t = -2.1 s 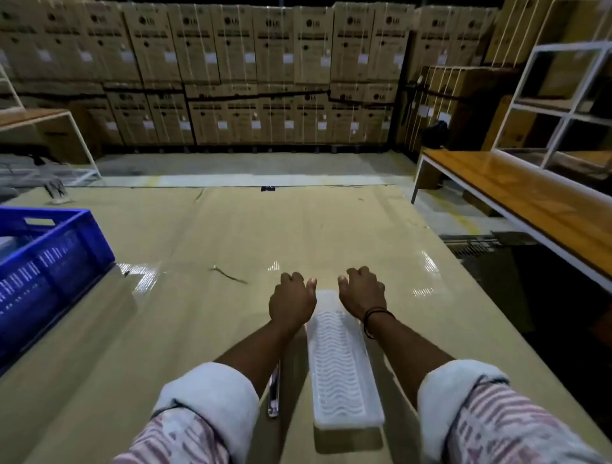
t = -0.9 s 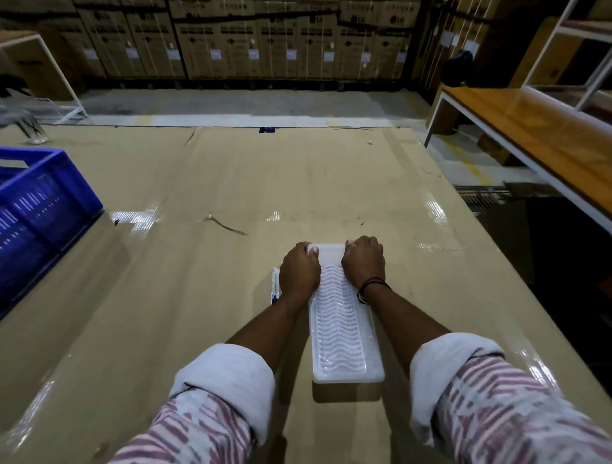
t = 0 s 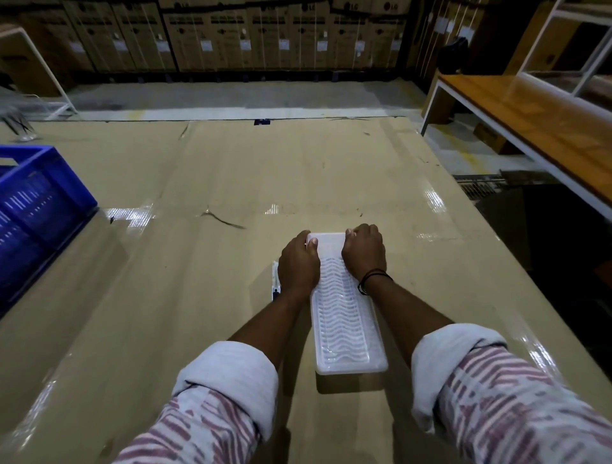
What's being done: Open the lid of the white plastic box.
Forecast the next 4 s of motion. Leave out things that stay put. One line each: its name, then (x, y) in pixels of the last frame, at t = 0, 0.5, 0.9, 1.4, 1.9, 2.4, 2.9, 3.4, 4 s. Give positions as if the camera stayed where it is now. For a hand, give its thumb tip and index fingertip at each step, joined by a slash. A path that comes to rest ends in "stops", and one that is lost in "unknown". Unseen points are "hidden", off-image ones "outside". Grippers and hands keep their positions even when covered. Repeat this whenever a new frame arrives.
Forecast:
left hand: (310, 240)/(314, 247) (310, 261)/(318, 271) (323, 273)/(320, 272) (321, 273)/(322, 270) (325, 309)/(326, 308) (331, 324)/(318, 300) (310, 314)/(325, 308) (288, 317)/(314, 315) (311, 325)/(325, 317)
right hand: (351, 232)/(358, 235) (360, 249)/(365, 259) (358, 260)/(369, 266) (362, 259)/(368, 267) (365, 285)/(371, 297) (365, 304)/(374, 308) (340, 307)/(365, 297) (304, 310)/(357, 293) (310, 304)/(358, 292)

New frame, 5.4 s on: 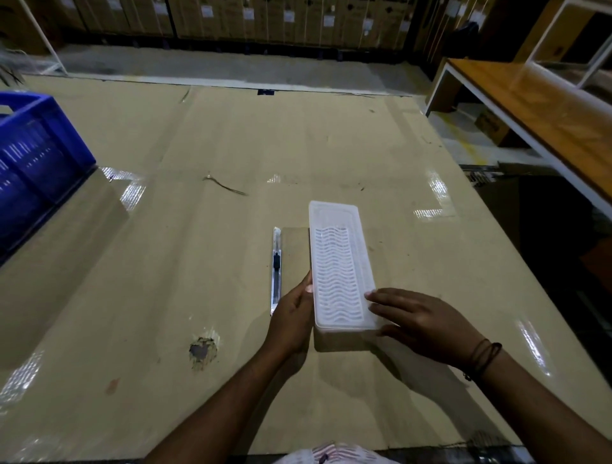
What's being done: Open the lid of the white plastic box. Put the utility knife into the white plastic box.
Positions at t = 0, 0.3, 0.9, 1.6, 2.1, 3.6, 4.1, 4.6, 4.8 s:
white translucent plastic box with hinged lid: (340, 265) (339, 266) (339, 267) (347, 271) (344, 271) (346, 277) stops
metal utility knife: (276, 269) (276, 269) (276, 269) (276, 269) (276, 269) (286, 246) (316, 220) (330, 204) (329, 202)
left hand: (318, 282)/(320, 271) (315, 282)/(320, 269) (315, 283)/(330, 282) (312, 287)/(316, 269) (315, 290)/(316, 276) (296, 232)/(288, 243) (325, 218)/(314, 214) (339, 270)/(323, 188) (342, 266)/(323, 184)
right hand: (380, 324)/(373, 306) (380, 331)/(371, 308) (302, 271)/(350, 253) (409, 248)/(391, 257) (397, 272)/(403, 258) (323, 239)/(321, 242) (317, 193)/(311, 206) (329, 180)/(322, 187) (328, 184)/(321, 181)

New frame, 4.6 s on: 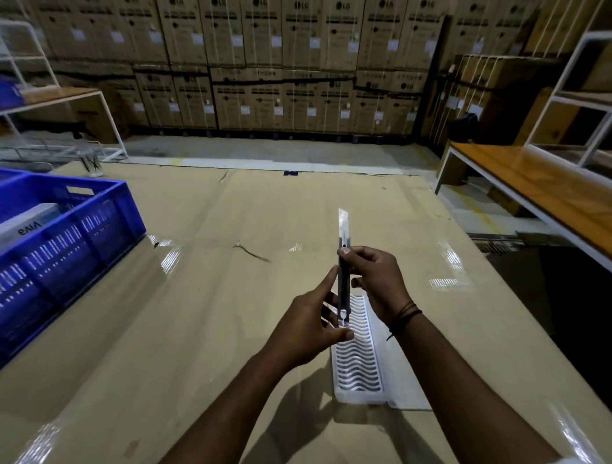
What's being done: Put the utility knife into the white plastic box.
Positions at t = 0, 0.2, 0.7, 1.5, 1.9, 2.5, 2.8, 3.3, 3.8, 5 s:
metal utility knife: (344, 274) (344, 272) (343, 270) (348, 274) (348, 278) (349, 274) (356, 286) (351, 323) (351, 324) (352, 337)
left hand: (354, 334)/(339, 259) (357, 331)/(339, 256) (356, 319)/(335, 251) (358, 323)/(340, 254) (358, 325)/(340, 259) (361, 320)/(342, 257) (362, 333)/(348, 273) (338, 328)/(327, 298) (335, 331)/(332, 311) (333, 330)/(330, 322)
right hand: (343, 252)/(338, 258) (343, 256)/(337, 252) (343, 269)/(335, 255) (348, 287)/(344, 260) (349, 292)/(342, 272) (351, 286)/(344, 276) (357, 299)/(350, 291) (349, 331)/(351, 322) (343, 335)/(349, 332) (379, 355)/(427, 344)

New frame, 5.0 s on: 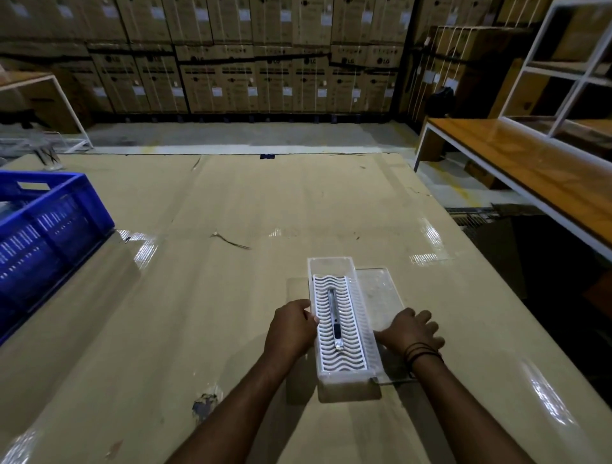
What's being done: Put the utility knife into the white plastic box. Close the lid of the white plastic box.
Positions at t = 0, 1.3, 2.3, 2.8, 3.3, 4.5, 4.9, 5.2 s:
left hand: (315, 314)/(313, 306) (305, 329)/(322, 314) (324, 370)/(322, 363) (324, 374)/(319, 362) (318, 339)/(315, 344) (313, 283)/(314, 290) (310, 287)/(314, 288) (310, 262)/(310, 268)
right hand: (362, 334)/(409, 319) (309, 308)/(319, 310) (369, 347)/(385, 376) (367, 352)/(379, 376) (368, 331)/(385, 357) (352, 273)/(357, 287) (352, 276)/(356, 287) (349, 256)/(351, 268)

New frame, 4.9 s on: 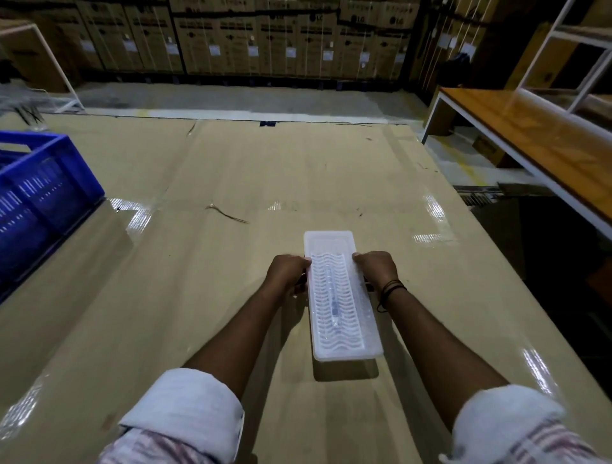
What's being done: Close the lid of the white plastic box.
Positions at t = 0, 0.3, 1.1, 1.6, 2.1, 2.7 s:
left hand: (309, 266)/(313, 267) (310, 240)/(310, 246) (310, 238)/(307, 250) (316, 325)/(313, 331) (318, 330)/(310, 332) (316, 326)/(309, 325)
right hand: (354, 255)/(357, 267) (351, 234)/(352, 247) (346, 236)/(358, 247) (369, 313)/(367, 321) (368, 317)/(367, 327) (362, 304)/(368, 292)

